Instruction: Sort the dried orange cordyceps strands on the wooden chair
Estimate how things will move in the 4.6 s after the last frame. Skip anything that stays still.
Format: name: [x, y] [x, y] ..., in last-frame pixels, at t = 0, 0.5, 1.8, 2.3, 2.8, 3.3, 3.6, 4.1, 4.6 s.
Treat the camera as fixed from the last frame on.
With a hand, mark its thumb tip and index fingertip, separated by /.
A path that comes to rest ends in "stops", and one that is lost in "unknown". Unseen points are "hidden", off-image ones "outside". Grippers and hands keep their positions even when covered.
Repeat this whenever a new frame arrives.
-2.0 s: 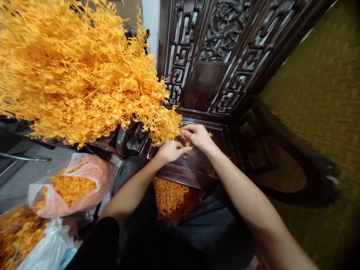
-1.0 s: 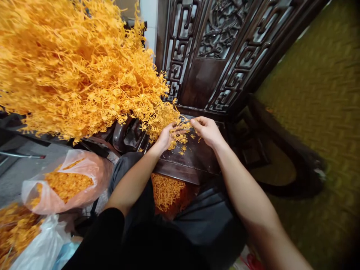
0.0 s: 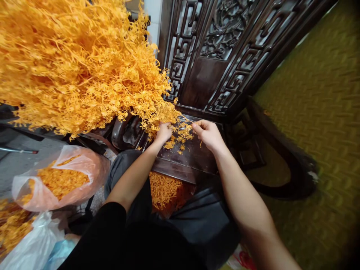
small orange sprig: [185, 127] [185, 130] [183, 134] [182, 130] [182, 129] [183, 129] [183, 132] [186, 124] [195, 119]
left hand: [172, 130]/[173, 123] [185, 130]/[186, 124] [182, 135]/[181, 135] [183, 134]/[183, 132] [181, 135]/[179, 126] [181, 132]/[182, 128] [180, 133]/[179, 126] [180, 138]/[177, 132] [181, 136]/[179, 141]
right hand: [190, 124]/[193, 129] [186, 126]/[188, 128] [182, 139]/[183, 134] [189, 125]/[187, 124] [187, 126]/[187, 126] [178, 133]/[180, 128] [178, 134]/[177, 131] [187, 125]/[189, 128] [195, 119]/[197, 119]

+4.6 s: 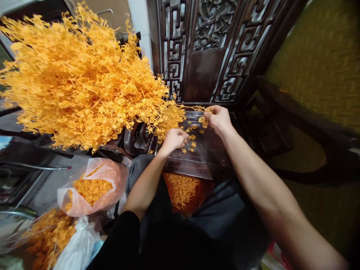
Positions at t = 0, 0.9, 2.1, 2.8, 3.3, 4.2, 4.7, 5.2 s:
small orange sprig: [200, 115] [194, 120] hidden hidden hidden hidden hidden hidden
forked orange sprig: hidden hidden [171, 113] [184, 110] [273, 117] [213, 137] [209, 139] [202, 147]
right hand: [200, 115]/[202, 114] [195, 119]/[192, 115] [168, 111]/[172, 117] [198, 114]/[199, 108] [265, 112]/[261, 115] [201, 140]/[201, 140] [222, 127]/[224, 120] [201, 139]/[201, 130]

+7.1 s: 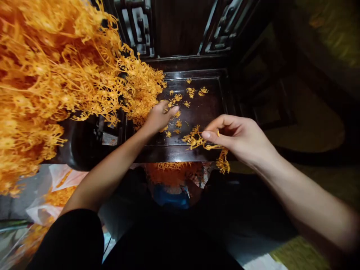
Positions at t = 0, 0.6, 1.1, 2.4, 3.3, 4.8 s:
forked orange sprig: [209, 146] [204, 181] [219, 166] [214, 167] [190, 156] [186, 158]
left hand: [177, 107]/[174, 103] [186, 157]/[186, 158] [156, 122]/[161, 132] [181, 134]/[180, 121] [172, 143]/[171, 135] [182, 150]/[183, 151]
right hand: [201, 133]/[207, 134] [186, 169]/[196, 166] [218, 146]/[223, 149] [273, 145]/[239, 155] [201, 154]/[200, 145] [189, 154]/[185, 144]

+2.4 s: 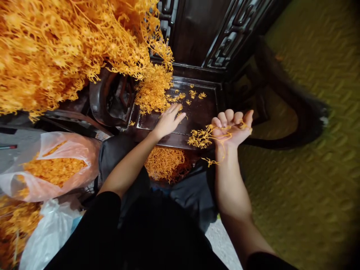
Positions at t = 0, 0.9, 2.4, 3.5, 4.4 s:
forked orange sprig: [211, 137] [192, 130] [189, 129] [177, 124] [184, 117]
left hand: [185, 116]/[185, 108] [177, 119]/[178, 112] [186, 122]/[187, 124] [181, 118]/[174, 103] [173, 106]/[170, 108]
right hand: [256, 110]/[231, 126] [202, 124]/[201, 121] [193, 123]/[190, 117] [184, 128]/[184, 128] [195, 124]/[194, 129]

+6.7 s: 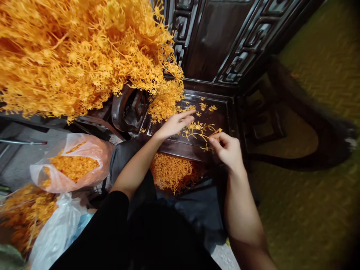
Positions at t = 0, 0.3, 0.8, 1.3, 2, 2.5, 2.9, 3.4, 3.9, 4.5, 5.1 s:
forked orange sprig: [199, 133] [204, 144] hidden hidden hidden hidden hidden hidden hidden hidden hidden
bushy orange sprig: hidden hidden hidden hidden [186, 70] [199, 67] [273, 95] [249, 103] [184, 135] [175, 141] [165, 144]
left hand: [191, 120]/[196, 114] [177, 113]/[178, 115] [180, 122]/[184, 118] [185, 61]/[184, 25] [157, 72]/[142, 19] [159, 63]/[136, 16] [157, 57]/[147, 20] [250, 108]/[260, 74] [192, 123]/[188, 124] [191, 123]/[183, 129] [181, 122]/[176, 127]
right hand: [208, 138]/[209, 142] [214, 152]/[217, 159] unknown

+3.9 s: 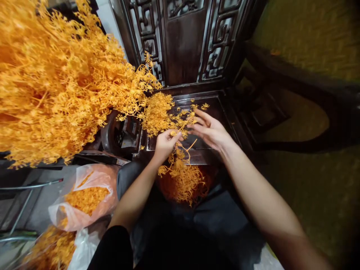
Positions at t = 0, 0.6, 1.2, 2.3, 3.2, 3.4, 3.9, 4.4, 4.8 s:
bushy orange sprig: [179, 146] [171, 154] [163, 160] [163, 158] [172, 150] [169, 150] [176, 162] [174, 149] [179, 146]
left hand: [183, 133]/[181, 133] [181, 133]/[177, 140] [173, 134]/[169, 140] [167, 132]/[164, 140] [174, 131]/[169, 138] [173, 133]/[168, 140] [186, 146]/[178, 153] [170, 127]/[170, 129] [179, 145]/[177, 137]
right hand: [193, 127]/[193, 111] [202, 117]/[201, 119] [220, 105]/[216, 112] [199, 123]/[197, 122] [196, 128]/[193, 131] [212, 118]/[213, 120] [180, 142]/[178, 140] [189, 126]/[188, 124] [180, 139]/[181, 139]

